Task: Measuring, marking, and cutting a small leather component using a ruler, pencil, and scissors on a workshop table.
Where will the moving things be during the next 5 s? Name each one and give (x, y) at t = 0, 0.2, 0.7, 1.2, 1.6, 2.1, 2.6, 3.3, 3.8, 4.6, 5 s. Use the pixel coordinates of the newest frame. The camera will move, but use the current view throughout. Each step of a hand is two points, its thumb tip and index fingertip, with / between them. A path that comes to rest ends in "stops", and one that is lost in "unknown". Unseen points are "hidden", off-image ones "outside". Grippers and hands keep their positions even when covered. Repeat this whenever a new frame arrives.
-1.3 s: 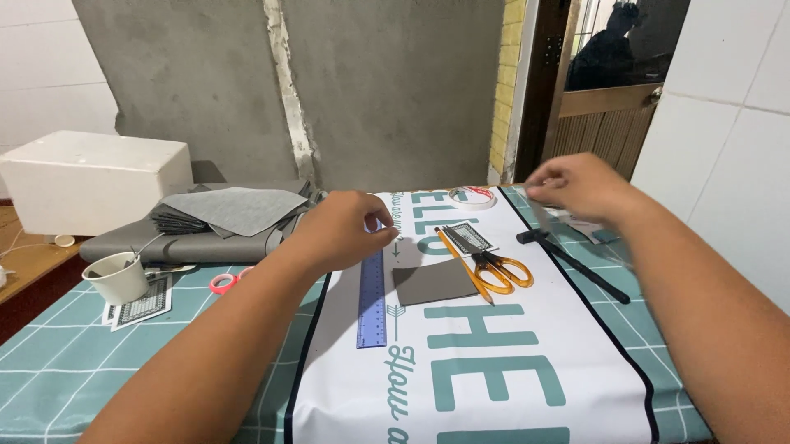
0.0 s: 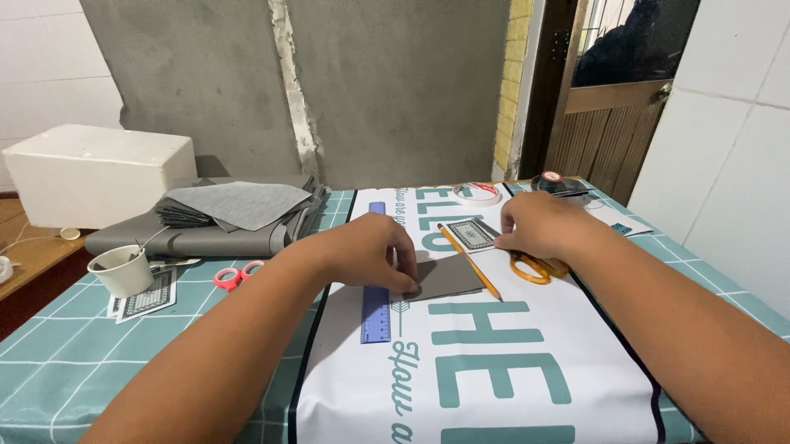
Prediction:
plain dark grey leather rectangle: (442, 279) (442, 278) (441, 280) (440, 272) (460, 249) stops
light grey leather sheet: (242, 203) (242, 203) (242, 203) (242, 203) (240, 195) (247, 182) (249, 190) (246, 199) (262, 202) stops
left hand: (409, 290)/(416, 278) (417, 282)/(421, 272) (419, 299)/(425, 278) (427, 279)/(430, 252) (290, 218)/(274, 192) (246, 187)/(254, 164) (234, 181)/(235, 171) (296, 209)/(295, 203) (172, 207)/(156, 200) (169, 209)/(149, 199) (137, 172)/(138, 168)
right hand: (501, 244)/(507, 239) (494, 233)/(493, 224) (456, 292)/(454, 278) (463, 282)/(448, 262) (480, 249)/(461, 238) (486, 250)/(467, 227) (487, 252)/(466, 226) (485, 255)/(466, 229) (483, 250)/(482, 253) stops

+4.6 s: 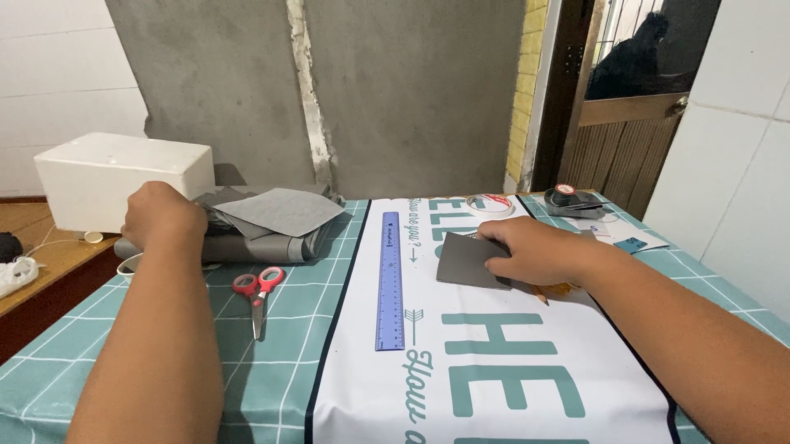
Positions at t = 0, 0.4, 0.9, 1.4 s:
plain dark grey leather rectangle: (475, 261) (475, 261) (476, 237) (505, 189)
dark grey leather piece with notched slit: hidden (185, 176) (368, 177) (427, 232)
left hand: (192, 216)/(173, 207) (164, 181)/(165, 177) (338, 175)/(338, 169) (404, 229)/(408, 225)
right hand: (495, 262)/(494, 264) (494, 262)/(493, 265) (496, 239)/(481, 235) (518, 199)/(507, 197)

